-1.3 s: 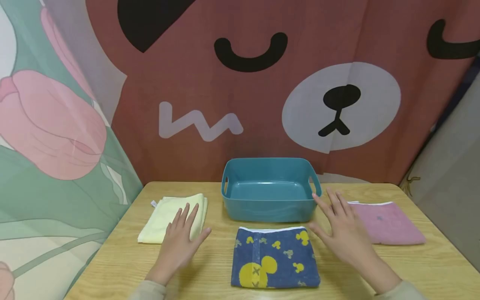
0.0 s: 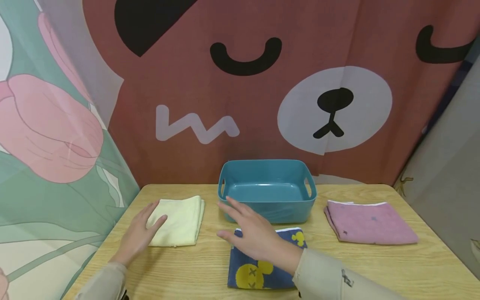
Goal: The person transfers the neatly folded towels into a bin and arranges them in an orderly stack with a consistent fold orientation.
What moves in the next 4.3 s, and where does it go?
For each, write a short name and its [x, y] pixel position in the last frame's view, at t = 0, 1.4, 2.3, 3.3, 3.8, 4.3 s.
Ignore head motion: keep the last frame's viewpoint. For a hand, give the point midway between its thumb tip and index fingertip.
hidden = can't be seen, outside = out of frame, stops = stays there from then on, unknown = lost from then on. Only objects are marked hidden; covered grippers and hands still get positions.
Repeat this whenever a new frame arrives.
pale yellow folded towel: [175, 221] [173, 222] [174, 223] [172, 229] [172, 233] [176, 238]
left hand: [163, 209] [153, 212] [154, 225] [156, 231] [157, 231] [160, 237]
right hand: [219, 217] [192, 203] [196, 223] [197, 226] [194, 226] [200, 229]

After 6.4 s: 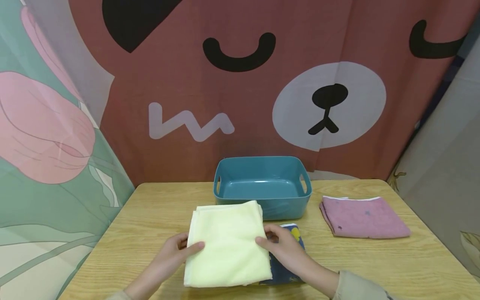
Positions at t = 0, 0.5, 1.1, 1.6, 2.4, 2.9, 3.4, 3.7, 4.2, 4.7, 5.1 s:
pale yellow folded towel: [228, 244] [241, 243] [255, 245] [263, 242] [268, 225] [265, 213] [264, 200] [263, 192] [262, 182] [261, 173] [260, 167]
left hand: [203, 240] [217, 238] [231, 238] [239, 234] [243, 219] [241, 208] [241, 196] [240, 189] [241, 180] [241, 171] [241, 165]
right hand: [257, 236] [272, 236] [286, 237] [294, 230] [300, 213] [296, 203] [293, 190] [293, 183] [292, 172] [290, 163] [289, 157]

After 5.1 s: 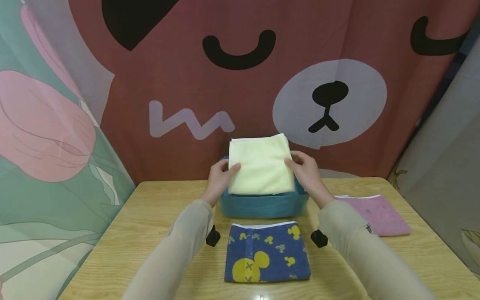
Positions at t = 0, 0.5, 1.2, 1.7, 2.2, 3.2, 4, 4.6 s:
pale yellow folded towel: [260, 165] [259, 166] [260, 174] [260, 178] [266, 187] stops
left hand: [241, 163] [240, 164] [242, 176] [242, 182] [239, 179] [240, 177] [243, 189] [235, 208]
right hand: [289, 155] [287, 158] [286, 170] [285, 175] [286, 176] [285, 174] [287, 185] [296, 204]

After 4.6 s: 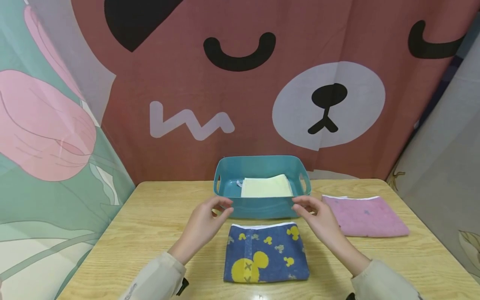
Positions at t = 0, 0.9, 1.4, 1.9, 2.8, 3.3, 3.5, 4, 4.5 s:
left hand: [235, 207] [231, 232] [229, 241] [231, 250] [233, 254] [235, 253] [235, 252] [234, 252] [235, 246]
right hand: [295, 204] [307, 230] [307, 241] [305, 248] [301, 252] [299, 254] [298, 253] [300, 251] [304, 243]

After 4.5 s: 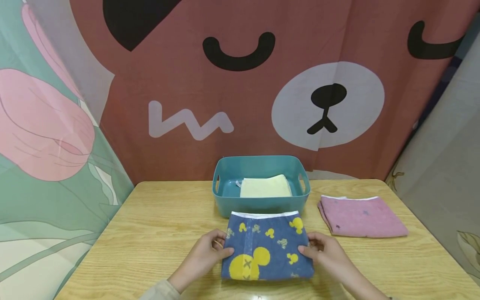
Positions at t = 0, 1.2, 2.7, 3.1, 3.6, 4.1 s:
blue towel with yellow mouse print: [267, 247] [266, 229] [260, 196] [260, 191] [260, 184] [259, 176]
left hand: [234, 246] [231, 226] [225, 198] [227, 191] [228, 184] [229, 176]
right hand: [303, 244] [304, 225] [295, 195] [294, 187] [294, 181] [291, 175]

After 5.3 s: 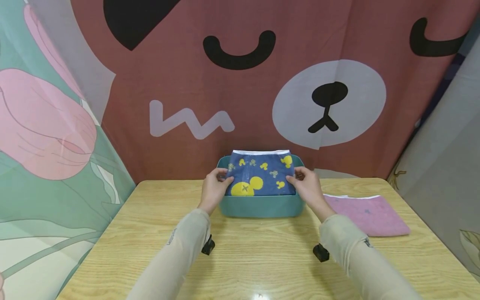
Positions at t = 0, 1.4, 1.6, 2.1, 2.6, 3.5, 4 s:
blue towel with yellow mouse print: [260, 175] [258, 189] stops
left hand: [233, 174] [235, 177] [236, 177] [246, 184] [261, 197] [283, 211] [298, 223]
right hand: [291, 173] [294, 172] [296, 173] [302, 178] [316, 188] [353, 202] [368, 210]

